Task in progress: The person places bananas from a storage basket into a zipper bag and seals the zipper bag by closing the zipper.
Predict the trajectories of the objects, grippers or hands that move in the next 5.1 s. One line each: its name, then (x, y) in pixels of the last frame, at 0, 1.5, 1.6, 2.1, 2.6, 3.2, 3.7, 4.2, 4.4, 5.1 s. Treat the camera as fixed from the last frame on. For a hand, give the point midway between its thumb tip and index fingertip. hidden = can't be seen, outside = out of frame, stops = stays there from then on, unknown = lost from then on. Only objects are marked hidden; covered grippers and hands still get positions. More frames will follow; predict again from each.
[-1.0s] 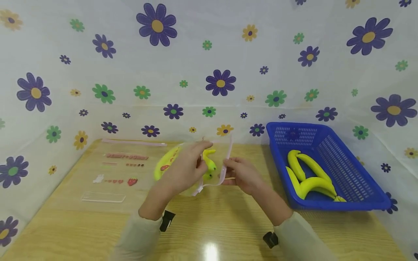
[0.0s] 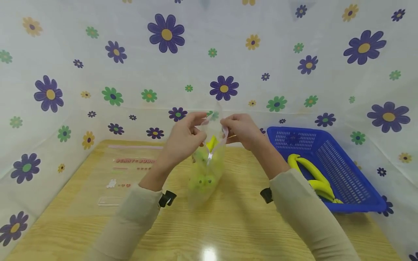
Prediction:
clear zipper bag filled with bananas: (206, 163) (214, 170) (215, 171) (211, 173) (216, 174) (219, 170) (221, 168) (223, 165) (222, 169) (222, 170)
left hand: (199, 124) (192, 164) (191, 168) (188, 173) (189, 155) (188, 156) (182, 157) (179, 152) (178, 147) (178, 140)
right hand: (214, 124) (221, 132) (220, 132) (228, 150) (216, 170) (230, 157) (245, 140) (248, 138) (247, 142) (251, 146)

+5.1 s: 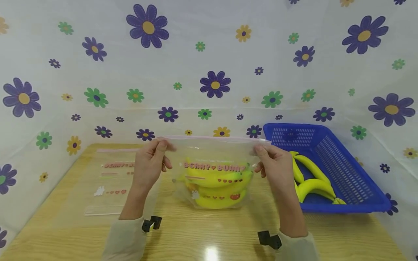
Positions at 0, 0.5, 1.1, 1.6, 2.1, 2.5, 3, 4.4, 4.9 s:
clear zipper bag filled with bananas: (214, 173) (215, 170) (211, 166) (212, 167) (211, 167) stops
left hand: (166, 143) (165, 145) (161, 141) (163, 144) (160, 141) (157, 141) (173, 137) (243, 146) (238, 145)

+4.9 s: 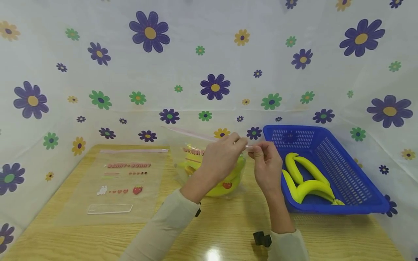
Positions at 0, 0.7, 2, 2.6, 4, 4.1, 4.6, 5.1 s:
clear zipper bag filled with bananas: (209, 165) (210, 165) (211, 166) (211, 169) (213, 170) stops
left hand: (237, 146) (231, 145) (227, 148) (216, 152) (213, 155) (213, 155) (210, 154) (206, 153)
right hand: (245, 145) (246, 146) (235, 148) (229, 151) (220, 157) stops

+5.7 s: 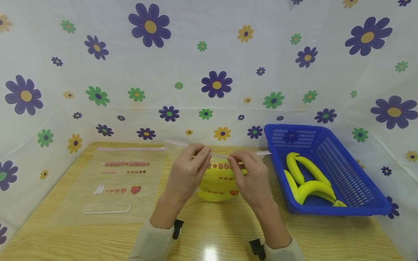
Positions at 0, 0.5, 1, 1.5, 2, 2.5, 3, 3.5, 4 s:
left hand: (205, 152) (201, 151) (201, 154) (194, 149) (187, 145) (181, 144) (176, 143) (172, 142) (172, 142)
right hand: (221, 158) (221, 158) (220, 159) (222, 159) (224, 158) (224, 158) (226, 156) stops

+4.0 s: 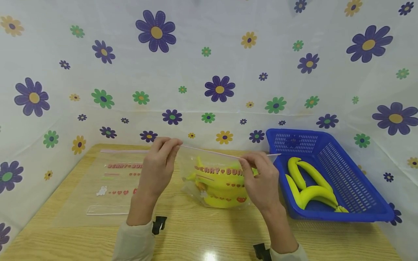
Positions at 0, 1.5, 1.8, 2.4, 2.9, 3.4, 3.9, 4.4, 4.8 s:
clear zipper bag filled with bananas: (221, 178) (219, 175) (219, 174) (217, 172) (218, 169) (216, 167) (214, 163) stops
left hand: (175, 144) (180, 152) (178, 150) (186, 160) (192, 163) (192, 168) stops
right hand: (232, 158) (239, 166) (232, 170) (227, 168) (226, 170) (226, 169) (228, 165) (224, 169) (225, 168)

